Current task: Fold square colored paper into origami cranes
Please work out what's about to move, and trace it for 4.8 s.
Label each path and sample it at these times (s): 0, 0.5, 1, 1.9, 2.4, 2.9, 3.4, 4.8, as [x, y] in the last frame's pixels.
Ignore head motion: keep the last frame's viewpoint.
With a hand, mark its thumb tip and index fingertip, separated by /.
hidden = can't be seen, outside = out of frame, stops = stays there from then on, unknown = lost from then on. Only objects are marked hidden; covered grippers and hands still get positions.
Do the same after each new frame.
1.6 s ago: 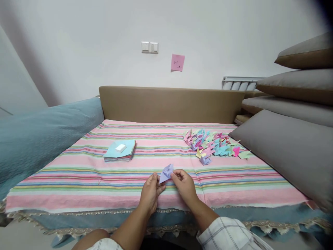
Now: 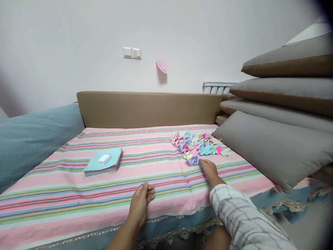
light blue paper sheet: [104, 160] [104, 160] [104, 160] [108, 160] [108, 160] [110, 151] [112, 141] [154, 190]
left hand: [149, 182]/[151, 187] [149, 182]/[151, 188] [148, 181]/[150, 188] [107, 173]/[106, 164] [109, 174]/[109, 167] unknown
right hand: [200, 160]/[200, 164] [203, 159]/[201, 162] [197, 160]/[193, 161] [160, 182]/[160, 187] [160, 181]/[159, 187] [160, 181]/[160, 188] [159, 181]/[160, 188] [172, 187]/[163, 186]

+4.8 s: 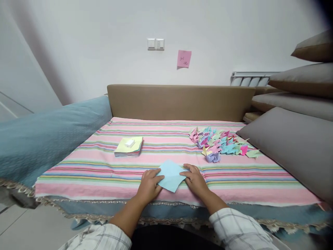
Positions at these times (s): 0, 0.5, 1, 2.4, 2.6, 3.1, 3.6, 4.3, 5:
light blue paper sheet: [171, 176] [173, 179] [173, 171] [174, 166] stops
left hand: [162, 184]/[166, 177] [160, 184]/[159, 178] [158, 174]/[155, 177] [174, 193]/[176, 176] [174, 193]/[176, 176] [173, 193]/[176, 176] [174, 193]/[176, 176] [170, 190]/[170, 176] [159, 175]/[158, 178]
right hand: [187, 176]/[180, 174] [191, 182]/[187, 177] [189, 174]/[188, 177] [189, 169]/[194, 175] [190, 169]/[191, 171] [179, 181]/[172, 176] [186, 174]/[183, 175] [193, 172]/[190, 173] [191, 173]/[190, 173]

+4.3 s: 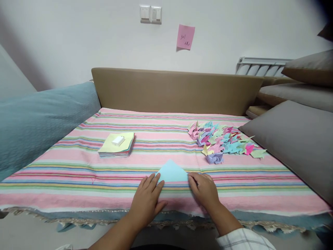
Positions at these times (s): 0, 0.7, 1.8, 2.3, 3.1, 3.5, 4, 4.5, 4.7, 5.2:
light blue paper sheet: [171, 173] [170, 174] [171, 175] [169, 178] [168, 177] [170, 178] [169, 181] [167, 175] [167, 173] [167, 172]
left hand: [164, 200]/[165, 183] [151, 183]/[150, 185] [149, 183]/[151, 185] [147, 181]/[151, 180] [154, 187]/[160, 187] [152, 188]/[160, 183] [151, 185]/[157, 184] [148, 182]/[149, 183] [148, 181]/[147, 184] [149, 177]/[145, 182]
right hand: [191, 177]/[188, 178] [189, 178]/[188, 178] [192, 181]/[190, 178] [193, 189]/[183, 186] [186, 190]/[180, 189] [176, 198]/[170, 198] [183, 189]/[178, 179] [185, 183]/[183, 179] [184, 182]/[183, 182] [186, 176]/[189, 183]

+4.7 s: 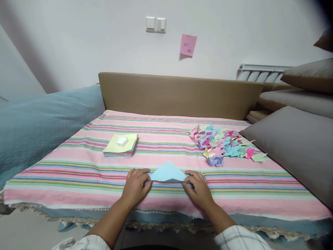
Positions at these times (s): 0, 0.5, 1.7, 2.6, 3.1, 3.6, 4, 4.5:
left hand: [150, 181]/[149, 183] [152, 177]/[148, 181] [168, 201]/[172, 188] [169, 202]/[172, 188] [168, 202]/[172, 188] [167, 202]/[174, 189] [164, 200]/[169, 188] [153, 186]/[152, 188]
right hand: [185, 183]/[185, 183] [187, 177]/[190, 184] [187, 177]/[191, 181] [178, 185]/[173, 182] [189, 176]/[187, 182] [189, 176]/[187, 178] stops

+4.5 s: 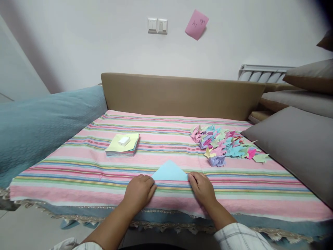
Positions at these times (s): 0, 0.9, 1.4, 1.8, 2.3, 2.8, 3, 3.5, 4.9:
light blue paper sheet: [170, 172] [170, 172] [172, 181] [172, 181] [171, 179] [172, 179] [173, 179] [171, 173] [170, 172]
left hand: [155, 184]/[154, 187] [154, 178]/[154, 177] [151, 180]/[155, 182] [152, 181]/[157, 184] [167, 202]/[172, 189] [156, 188]/[164, 186] [159, 190]/[165, 188] [160, 182]/[158, 183] [170, 194]/[172, 182]
right hand: [191, 175]/[188, 178] [185, 180]/[186, 177] [192, 182]/[184, 181] [192, 182]/[183, 181] [190, 182]/[184, 178] [188, 187]/[182, 178] [187, 188]/[181, 180] [186, 183]/[185, 181] [180, 183]/[177, 177]

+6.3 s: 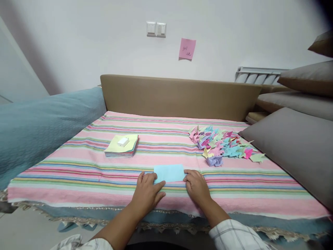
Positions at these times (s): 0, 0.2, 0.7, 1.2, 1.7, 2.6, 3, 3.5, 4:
left hand: [163, 192]/[165, 183] [158, 188]/[160, 184] [155, 179]/[153, 172] [154, 182]/[155, 174] [149, 181]/[155, 182] [159, 188]/[162, 188] [156, 184]/[160, 183] stops
right hand: [190, 181]/[184, 182] [190, 181]/[184, 182] [184, 179]/[184, 172] [182, 179]/[183, 170] [187, 182]/[184, 183] [187, 186]/[179, 184] [183, 189]/[177, 184] [184, 188]/[178, 184] [188, 183]/[181, 177]

